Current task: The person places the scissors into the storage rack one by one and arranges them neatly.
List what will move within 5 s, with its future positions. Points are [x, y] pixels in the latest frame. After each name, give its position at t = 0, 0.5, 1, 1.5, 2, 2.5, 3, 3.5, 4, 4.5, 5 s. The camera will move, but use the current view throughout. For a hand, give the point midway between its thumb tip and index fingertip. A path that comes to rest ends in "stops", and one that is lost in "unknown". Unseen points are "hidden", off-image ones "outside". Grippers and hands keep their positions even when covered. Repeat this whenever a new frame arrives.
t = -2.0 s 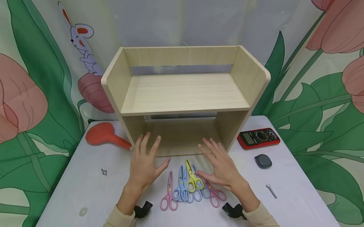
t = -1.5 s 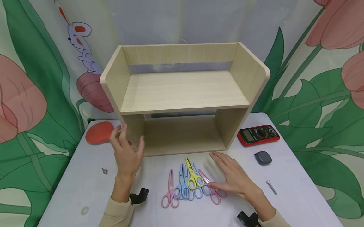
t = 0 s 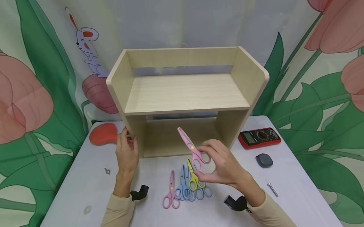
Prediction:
pink scissors: [195, 151] [160, 109] [143, 99] [137, 100] stops
yellow scissors: [194, 178] [194, 178] [194, 178] [194, 178] [194, 178] [194, 178] [194, 178] [194, 176] [195, 175] [192, 169] [177, 133]
right hand: [197, 162] [162, 118] [141, 108] [136, 107] [151, 111] [186, 149] [194, 174] [195, 183] [196, 182] [194, 177] [179, 143]

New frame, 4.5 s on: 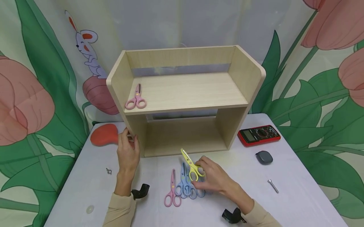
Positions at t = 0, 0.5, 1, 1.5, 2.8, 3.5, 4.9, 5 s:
yellow scissors: [193, 167] [177, 131] [163, 100] [157, 97] stops
blue scissors: [202, 186] [202, 186] [202, 186] [202, 186] [202, 186] [201, 182] [188, 119] [184, 108]
right hand: [195, 175] [178, 141] [164, 107] [156, 103] [197, 153] [202, 186] [190, 129] [186, 118]

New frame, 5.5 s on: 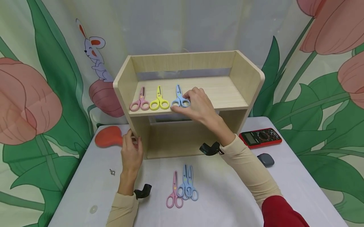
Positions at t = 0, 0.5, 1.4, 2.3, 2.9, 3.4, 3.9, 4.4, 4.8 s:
blue scissors: [185, 183] [185, 183] [185, 183] [186, 178] [186, 170] [196, 125] [199, 95] [196, 95] [196, 95]
right hand: [180, 104] [179, 103] [190, 141] [194, 183] [193, 176] [205, 135] [206, 101] [203, 99] [207, 112]

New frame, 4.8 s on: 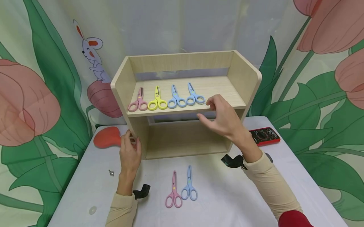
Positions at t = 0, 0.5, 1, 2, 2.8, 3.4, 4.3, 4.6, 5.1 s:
blue scissors: [189, 186] [189, 186] [189, 186] [192, 172] [196, 139] [211, 94] stops
right hand: [205, 112] [196, 149] [192, 177] [196, 179] [200, 148] [213, 101] [213, 106] [195, 137] [176, 189]

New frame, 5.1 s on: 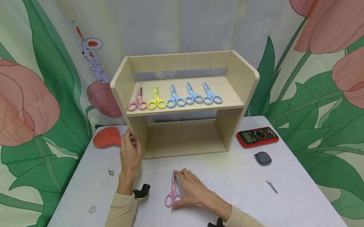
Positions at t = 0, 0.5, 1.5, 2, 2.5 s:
pink scissors: [173, 192] [174, 186] [183, 165] [215, 124] [232, 102]
right hand: [175, 189] [178, 193] [185, 175] [217, 134] [234, 108]

